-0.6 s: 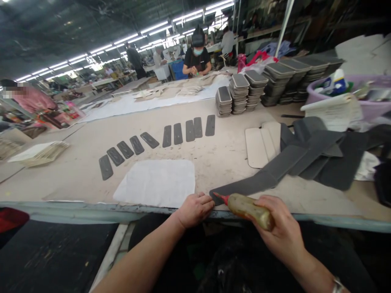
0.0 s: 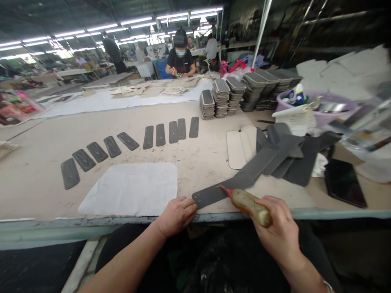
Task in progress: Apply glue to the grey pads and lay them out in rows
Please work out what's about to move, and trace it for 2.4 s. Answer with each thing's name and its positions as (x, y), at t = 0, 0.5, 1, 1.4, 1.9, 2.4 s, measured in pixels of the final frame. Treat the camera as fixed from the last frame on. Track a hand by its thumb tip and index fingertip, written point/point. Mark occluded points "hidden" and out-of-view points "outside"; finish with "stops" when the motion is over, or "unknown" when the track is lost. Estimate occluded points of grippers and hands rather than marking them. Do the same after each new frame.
glue bottle with red nozzle: (249, 205) (271, 198) (227, 212) (230, 219) (266, 214) (250, 217)
right hand: (253, 210)/(257, 202) (271, 202)/(280, 196) (230, 215)/(236, 207) (232, 221)/(236, 212) (269, 218)/(276, 211) (254, 220)/(258, 212)

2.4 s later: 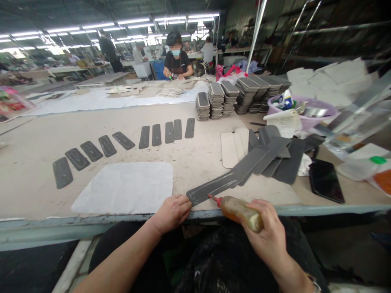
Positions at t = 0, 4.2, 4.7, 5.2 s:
long grey pad: (212, 188) hidden (16, 182) (40, 181)

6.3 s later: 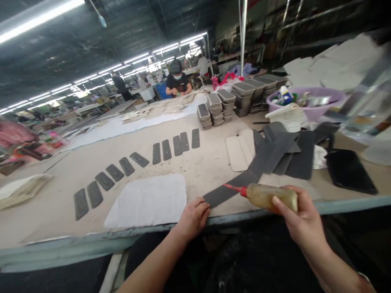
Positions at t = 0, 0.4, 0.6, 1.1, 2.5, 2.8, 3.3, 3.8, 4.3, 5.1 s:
glue bottle with red nozzle: hidden (234, 208) (231, 210) (250, 202) (233, 213) (245, 216) (275, 201) (244, 210) (279, 187) (264, 201)

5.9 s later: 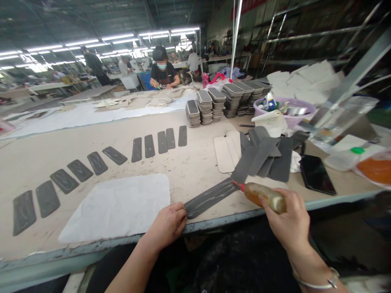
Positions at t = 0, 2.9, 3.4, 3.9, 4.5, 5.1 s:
glue bottle with red nozzle: (263, 196) hidden hidden (278, 198) (285, 195) (280, 195)
long grey pad: (211, 197) (38, 227) (23, 232) (54, 224) stops
left hand: (186, 216)/(185, 223) (0, 275)/(2, 267) outside (168, 183)/(168, 182) (236, 187)/(236, 189) (242, 192)/(237, 188)

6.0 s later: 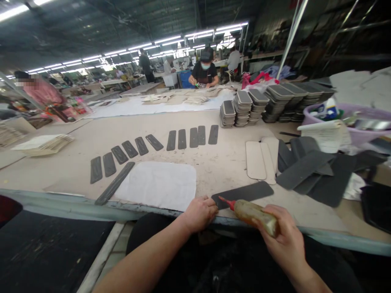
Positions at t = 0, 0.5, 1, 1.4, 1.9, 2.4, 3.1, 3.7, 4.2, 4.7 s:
glue bottle with red nozzle: (254, 216) (249, 215) (290, 206) (281, 209) (247, 215) (258, 224) (274, 219) (277, 217) (305, 203) (313, 215)
right hand: (256, 219)/(263, 212) (253, 219)/(257, 212) (292, 211)/(300, 205) (282, 210)/(292, 206) (250, 217)/(256, 211) (259, 225)/(265, 219) (276, 222)/(283, 216) (283, 219)/(291, 214) (307, 202)/(320, 200) (313, 214)/(326, 212)

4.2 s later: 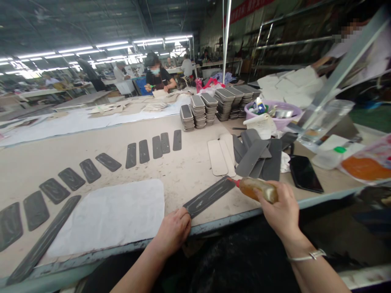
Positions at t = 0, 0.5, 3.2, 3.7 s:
glue bottle with red nozzle: (257, 190) (263, 200) (256, 198) (286, 192)
long grey pad: (209, 196) (208, 196) (88, 208) (88, 208)
right hand: (258, 189)/(265, 184) (263, 199)/(270, 194) (264, 195)/(268, 188) (297, 192)/(296, 190)

